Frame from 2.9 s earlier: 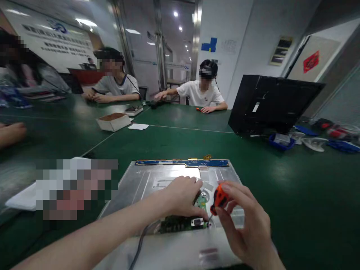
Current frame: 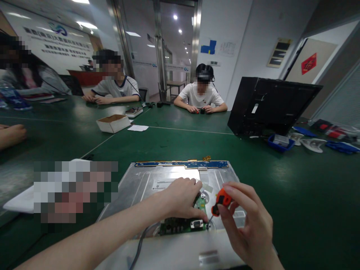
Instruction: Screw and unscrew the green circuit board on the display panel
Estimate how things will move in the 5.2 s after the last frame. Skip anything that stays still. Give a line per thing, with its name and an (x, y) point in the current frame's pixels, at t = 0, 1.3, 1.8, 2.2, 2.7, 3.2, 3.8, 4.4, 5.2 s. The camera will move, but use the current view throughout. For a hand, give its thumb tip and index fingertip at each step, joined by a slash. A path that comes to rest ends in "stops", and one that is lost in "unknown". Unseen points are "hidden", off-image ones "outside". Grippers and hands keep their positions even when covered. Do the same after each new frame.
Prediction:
left hand: (208, 222)/(199, 194) (207, 218)/(198, 193) (207, 220)/(198, 194) (208, 222)/(200, 193) (207, 218)/(198, 193) (209, 221)/(198, 193) (208, 223)/(200, 193) (207, 219)/(198, 194) (205, 229)/(207, 228)

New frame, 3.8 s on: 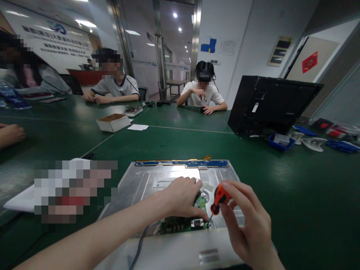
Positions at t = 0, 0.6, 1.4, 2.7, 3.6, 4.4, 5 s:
orange and black screwdriver: (219, 198) (223, 202) (223, 201) (223, 201) (224, 202) (222, 202) (225, 203)
left hand: (208, 221)/(201, 192) (207, 218)/(198, 193) (205, 228)/(208, 227) (206, 227)/(207, 228) (207, 225)/(208, 225) (206, 225)/(206, 226) (206, 225)/(204, 225)
right hand: (227, 207)/(221, 186) (222, 211)/(229, 192) (226, 209)/(226, 189) (225, 213)/(226, 192) (226, 214)/(227, 193) (225, 214)/(225, 193) (223, 211)/(225, 190)

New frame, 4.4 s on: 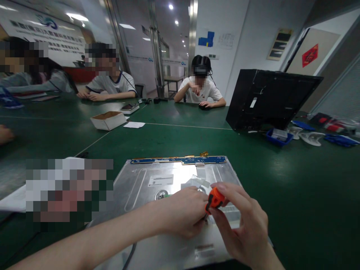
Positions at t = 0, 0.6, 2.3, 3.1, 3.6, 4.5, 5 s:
orange and black screwdriver: (215, 200) (218, 201) (218, 200) (216, 196) (216, 197) (219, 201) (225, 203)
right hand: (218, 212)/(217, 190) (216, 208)/(217, 187) (212, 207)/(216, 188) (219, 208)/(218, 181) (218, 209)/(216, 185) (218, 209)/(223, 190) (222, 213)/(235, 193)

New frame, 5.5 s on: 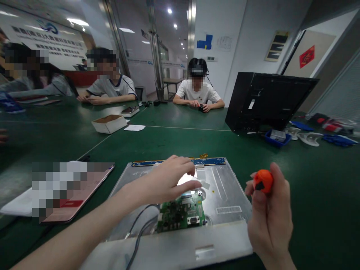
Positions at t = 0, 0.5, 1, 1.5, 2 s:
orange and black screwdriver: (262, 181) (237, 221) (237, 228) (246, 204) (256, 189)
silver display panel with green circuit board: (174, 208) (176, 210) (177, 210) (204, 203) (241, 206)
left hand: (200, 187)/(193, 182) (133, 221)/(145, 197) (114, 252)/(130, 215) (155, 243)/(164, 206) (210, 266)/(205, 208)
right hand: (258, 194)/(272, 166) (240, 223)/(228, 206) (242, 235)/(229, 211) (242, 203)/(240, 198) (249, 186)/(251, 189)

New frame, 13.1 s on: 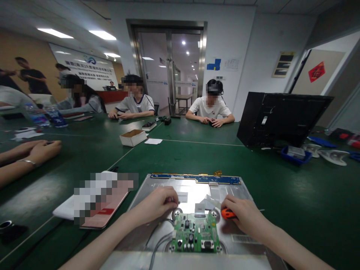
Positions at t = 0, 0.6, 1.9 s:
orange and black screwdriver: (228, 214) (186, 198) (190, 194)
small dark screw: (178, 203) (180, 194) (180, 196)
left hand: (176, 205)/(176, 209) (180, 199)/(181, 196) (177, 196)/(178, 198)
right hand: (237, 218)/(223, 213) (190, 200)/(185, 198) (194, 198)/(188, 199)

